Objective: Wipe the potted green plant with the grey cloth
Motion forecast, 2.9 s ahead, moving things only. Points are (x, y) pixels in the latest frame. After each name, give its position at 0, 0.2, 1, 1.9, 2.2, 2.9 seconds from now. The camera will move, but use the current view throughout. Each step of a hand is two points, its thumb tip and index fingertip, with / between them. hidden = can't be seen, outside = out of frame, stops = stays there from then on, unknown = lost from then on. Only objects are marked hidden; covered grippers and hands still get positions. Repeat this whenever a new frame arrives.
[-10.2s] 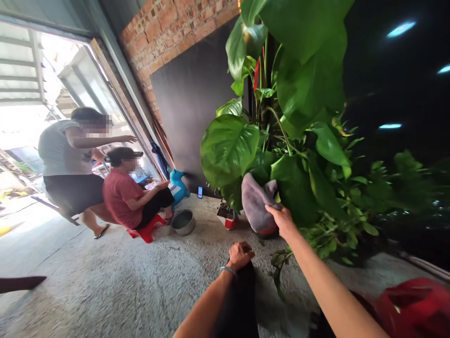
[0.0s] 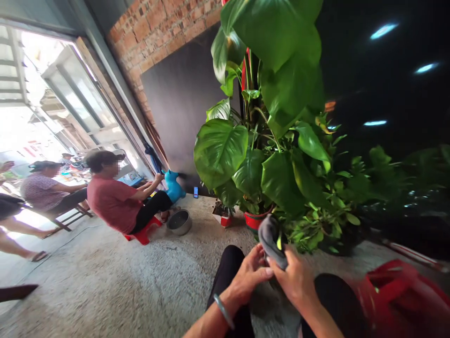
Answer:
grey cloth: (271, 241) (263, 231) (240, 194) (261, 218) (271, 193) (274, 217)
right hand: (274, 256)/(274, 248) (257, 257)/(250, 236) (288, 271)/(283, 265) (287, 256)/(287, 259) (293, 256)/(294, 260) (297, 256)/(298, 258)

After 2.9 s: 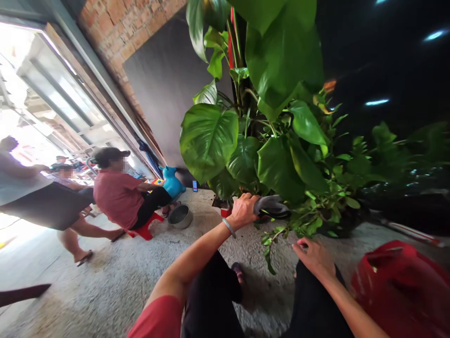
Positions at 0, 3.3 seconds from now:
grey cloth: (271, 207) (255, 187)
left hand: (256, 211)/(260, 199) (239, 191)/(244, 181)
right hand: (296, 244)/(296, 245) (304, 222)/(303, 222)

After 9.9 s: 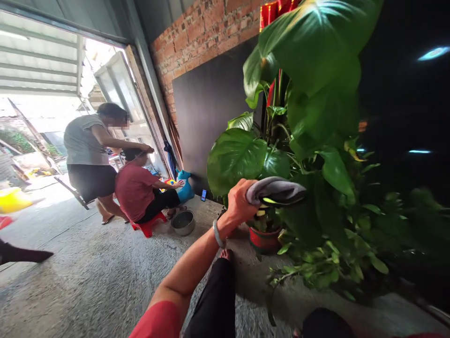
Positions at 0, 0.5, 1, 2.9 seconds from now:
grey cloth: (275, 192) (277, 186) (265, 239) (266, 242)
left hand: (261, 204)/(264, 192) (264, 198)/(268, 187) (245, 234)/(252, 228) (252, 241)/(256, 234)

